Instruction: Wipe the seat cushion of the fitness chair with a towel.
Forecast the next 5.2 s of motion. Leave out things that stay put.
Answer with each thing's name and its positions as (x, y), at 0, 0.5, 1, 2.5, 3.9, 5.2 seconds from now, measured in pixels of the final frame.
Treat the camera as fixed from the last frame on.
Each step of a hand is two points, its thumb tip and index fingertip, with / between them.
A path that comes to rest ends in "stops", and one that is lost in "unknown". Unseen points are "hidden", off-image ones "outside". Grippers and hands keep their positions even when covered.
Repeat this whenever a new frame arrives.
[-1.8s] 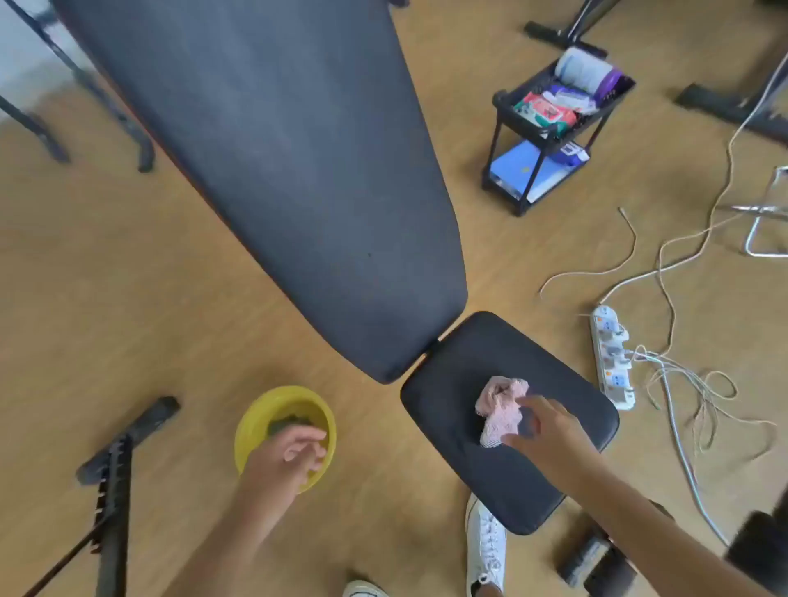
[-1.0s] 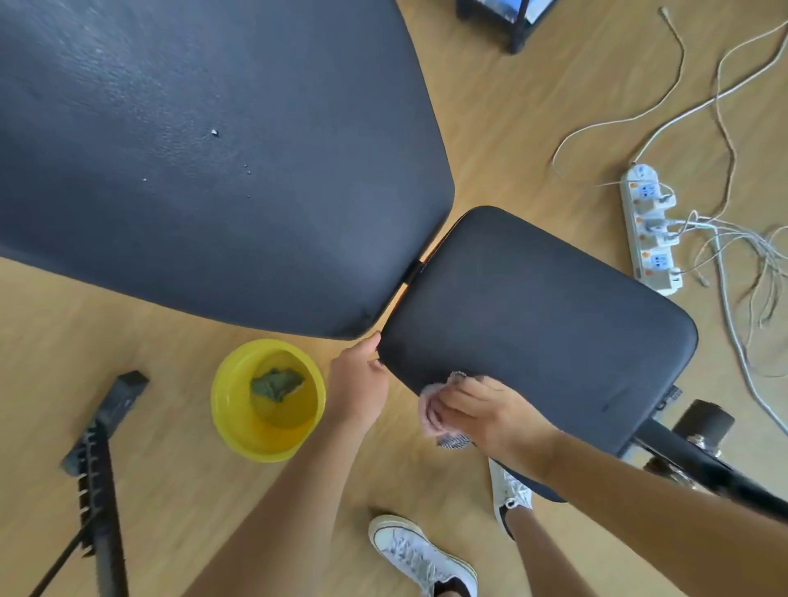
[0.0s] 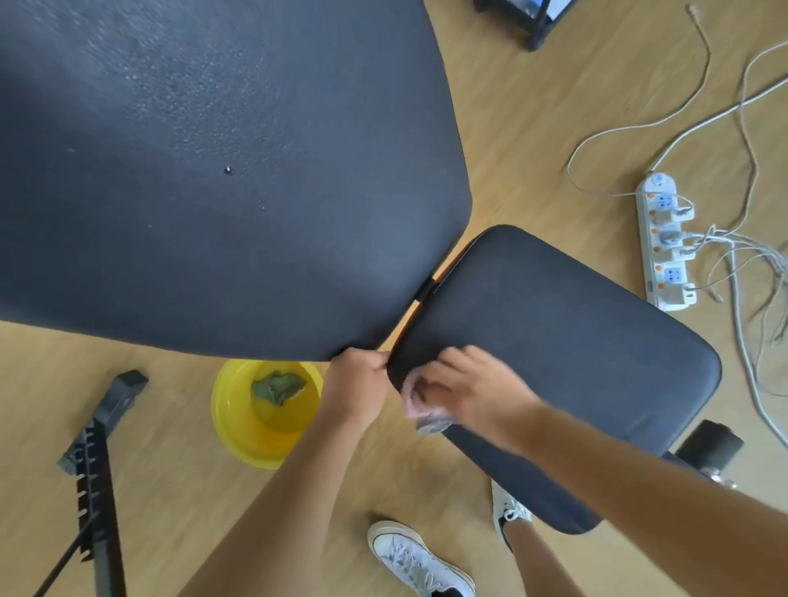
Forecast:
pink towel: (424, 401) (530, 325) (669, 377) (487, 241) (670, 335) (563, 519)
left hand: (378, 369)/(395, 372) (374, 369)/(395, 371) (424, 368)/(388, 355) (422, 369)/(381, 352) (416, 370)/(381, 351) (422, 373)/(387, 353)
right hand: (453, 378)/(438, 384) (543, 316)/(543, 315) (678, 385)/(682, 378) (479, 235)/(521, 234) (646, 327)/(681, 349) (562, 509)/(536, 527)

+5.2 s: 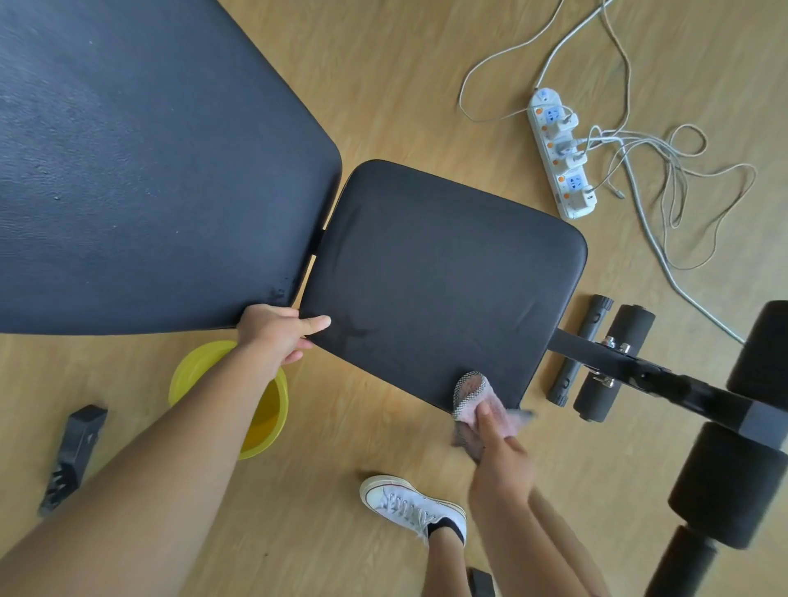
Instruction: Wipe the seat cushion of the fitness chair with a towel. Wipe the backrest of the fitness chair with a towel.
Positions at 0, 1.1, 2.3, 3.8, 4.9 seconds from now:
pink towel: (481, 415) (383, 380) (334, 361) outside outside
left hand: (331, 321)/(300, 314) (311, 302)/(301, 332) (293, 394)/(279, 360) outside outside
right hand: (480, 407)/(461, 429) (395, 371)/(391, 375) (376, 364)/(367, 373) outside outside

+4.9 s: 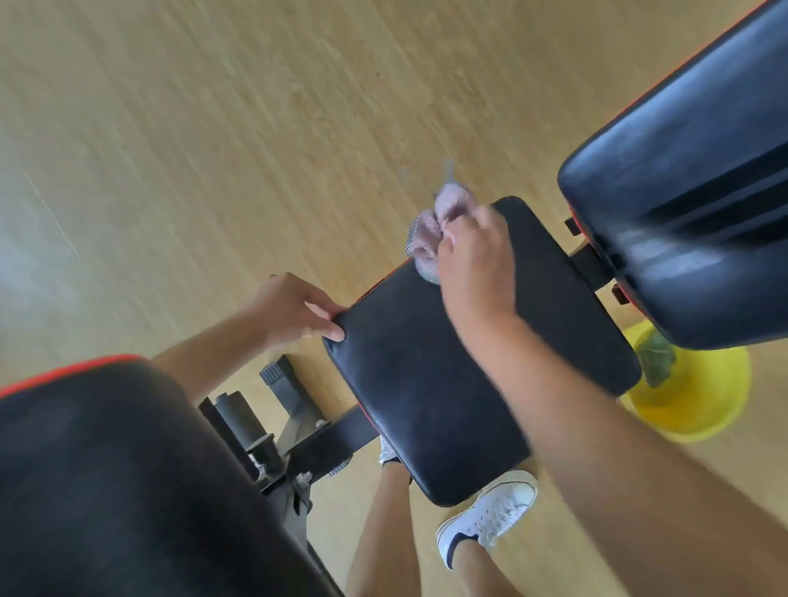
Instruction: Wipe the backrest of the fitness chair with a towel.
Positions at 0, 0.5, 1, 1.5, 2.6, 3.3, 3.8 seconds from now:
pink towel: (436, 230) (525, 371) (437, 402) (399, 251) (589, 320) (480, 461) (361, 465)
left hand: (340, 332)/(345, 315) (338, 332)/(342, 313) (344, 332)/(348, 317) (304, 302)/(313, 289) (341, 341)/(333, 330) (337, 343)/(326, 338) (342, 344)/(329, 339)
right hand: (459, 243)/(449, 236) (565, 368)/(561, 375) (447, 413)/(440, 431) (427, 228)/(437, 235) (595, 310)/(633, 347) (484, 454)/(477, 489) (404, 448)/(387, 443)

